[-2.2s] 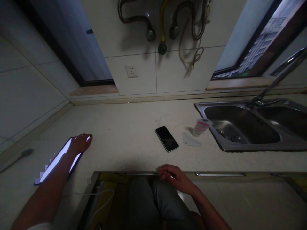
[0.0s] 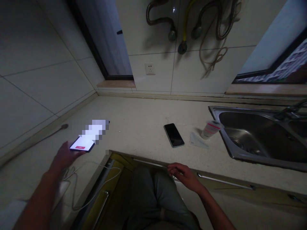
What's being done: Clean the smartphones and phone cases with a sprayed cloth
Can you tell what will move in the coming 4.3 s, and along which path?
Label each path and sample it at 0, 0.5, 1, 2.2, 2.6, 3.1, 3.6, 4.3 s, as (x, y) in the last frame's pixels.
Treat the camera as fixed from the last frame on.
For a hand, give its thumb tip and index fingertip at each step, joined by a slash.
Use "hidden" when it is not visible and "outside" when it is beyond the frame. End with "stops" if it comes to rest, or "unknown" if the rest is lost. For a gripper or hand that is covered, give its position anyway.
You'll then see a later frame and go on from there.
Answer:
white smartphone: (174, 135) (174, 135) (174, 135) (167, 136) (167, 136) (166, 135) (164, 132) (166, 141)
teal phone case: (174, 135) (174, 135) (174, 135) (166, 136) (167, 136) (166, 135) (164, 132) (166, 142)
left hand: (87, 148)/(69, 143) (84, 146)/(68, 140) (112, 124)/(108, 120) (171, 147)/(173, 140) (169, 144)/(164, 130) (169, 142)/(160, 131) (168, 141)/(156, 130) (166, 137)/(164, 136)
right hand: (172, 171)/(168, 168) (173, 171)/(169, 168) (172, 170)/(168, 168) (188, 144)/(184, 140) (192, 142)/(188, 139) (192, 143)/(188, 140) (177, 142)/(176, 138) (171, 146)/(170, 143)

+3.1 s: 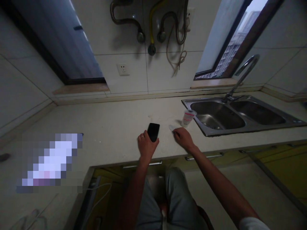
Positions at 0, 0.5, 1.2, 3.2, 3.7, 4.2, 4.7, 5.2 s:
white smartphone: (153, 133) (150, 130) (155, 138) (144, 132) (149, 132) (151, 133) (151, 134) (153, 136)
teal phone case: (153, 133) (150, 130) (155, 139) (144, 132) (149, 133) (151, 134) (151, 135) (153, 137)
left hand: (156, 138)/(146, 130) (156, 138)/(142, 129) (154, 134)/(152, 133) (141, 123)/(147, 124) unknown
right hand: (176, 134)/(173, 132) (165, 135)/(163, 132) (161, 141)/(159, 138) (156, 139)/(155, 137) (156, 137)/(154, 136) (155, 139)/(154, 136) (157, 140)/(156, 136) (159, 132)/(159, 132)

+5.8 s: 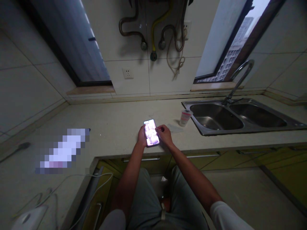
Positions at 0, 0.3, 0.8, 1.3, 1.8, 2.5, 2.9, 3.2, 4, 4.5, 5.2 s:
white smartphone: (151, 132) (150, 132) (149, 130) (146, 132) (143, 132) (143, 135) (145, 136) stops
teal phone case: (151, 133) (150, 133) (149, 131) (146, 133) (143, 133) (143, 136) (145, 137) stops
small pale grey cloth: (177, 128) (177, 128) (177, 128) (177, 128) (177, 128) (177, 128) (170, 128) (170, 128) (172, 130) (171, 132) (174, 133)
left hand: (146, 125)/(153, 125) (146, 125)/(153, 124) (143, 127)/(150, 124) (142, 125)/(149, 125) (142, 124)/(144, 127) (144, 129)/(141, 131) (146, 131)/(140, 131) (152, 141)/(141, 131) (140, 140)/(141, 141) (141, 141)/(138, 139) (151, 138)/(143, 134)
right hand: (157, 129)/(158, 129) (155, 130)/(156, 129) (161, 129)/(160, 131) (161, 130)/(160, 132) (168, 132)/(167, 130) (175, 133)/(172, 132) (174, 135)/(171, 134) (174, 137)/(172, 132) (172, 137)/(171, 137) (171, 136)/(170, 135) (155, 140)/(157, 136)

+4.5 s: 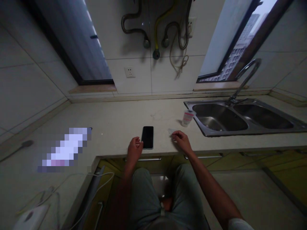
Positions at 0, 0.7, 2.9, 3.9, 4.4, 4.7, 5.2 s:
white smartphone: (148, 137) (147, 136) (153, 133) (152, 132) (152, 134) (146, 135) (144, 137)
teal phone case: (148, 138) (147, 136) (156, 133) (153, 129) (167, 126) (167, 129) (163, 133)
left hand: (142, 141)/(140, 138) (153, 138)/(144, 134) (150, 128)/(152, 131) (158, 141)/(159, 135) (154, 138)/(153, 132) (149, 133)/(147, 135) (144, 135)/(143, 137)
right hand: (173, 137)/(172, 135) (157, 140)/(159, 136) (160, 145)/(158, 142) (160, 141)/(156, 133) (174, 129)/(173, 127) (170, 135)/(172, 133) (166, 140)/(167, 137)

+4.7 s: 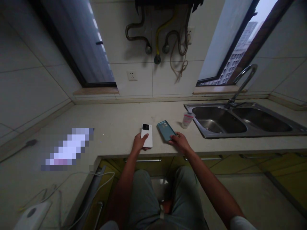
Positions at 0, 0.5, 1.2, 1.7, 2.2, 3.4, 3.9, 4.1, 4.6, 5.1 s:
teal phone case: (166, 131) (163, 134) (164, 137) stops
clear spray bottle with pink label: (188, 119) (188, 119) (188, 119) (188, 119) (188, 119) (182, 136) (179, 139) (178, 139) (188, 134) (191, 135)
left hand: (149, 134)/(147, 136) (145, 136)/(143, 138) (145, 137)/(142, 138) (145, 141)/(137, 135) (145, 141)/(137, 137) (167, 138)/(165, 134) (162, 135)/(165, 133) (161, 135)/(164, 133) (159, 131)/(163, 130) (166, 139)/(162, 133)
right hand: (170, 136)/(172, 134) (166, 141)/(167, 138) (167, 145)/(170, 145) (167, 144)/(170, 144) (168, 145)/(170, 145) (181, 138)/(181, 133) (179, 138)/(178, 135) (178, 139)/(178, 135) (196, 133)/(192, 131) (201, 135)/(195, 134)

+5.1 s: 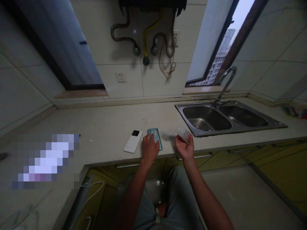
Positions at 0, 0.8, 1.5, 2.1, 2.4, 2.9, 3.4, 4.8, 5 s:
clear spray bottle with pink label: (182, 135) (188, 135) (189, 134) (189, 133) (191, 133) (195, 129) (187, 126) (176, 134) (176, 135)
small pale grey cloth: (168, 135) (164, 131) (159, 134) (161, 130) (160, 137) (154, 133) (164, 141) stops
left hand: (158, 140)/(154, 135) (161, 126)/(163, 127) (159, 133)/(160, 129) (158, 126)/(158, 127) (157, 128)/(157, 135) (159, 134)/(154, 140) (159, 132)/(162, 133) (156, 135)/(161, 131) (157, 135)/(162, 131)
right hand: (191, 134)/(186, 134) (197, 133)/(194, 133) (197, 132)/(195, 131) (193, 131)/(195, 130) (195, 130)/(196, 129) (193, 130)/(196, 125) (186, 128)/(187, 123) (170, 139)/(173, 130) (171, 136)/(173, 131)

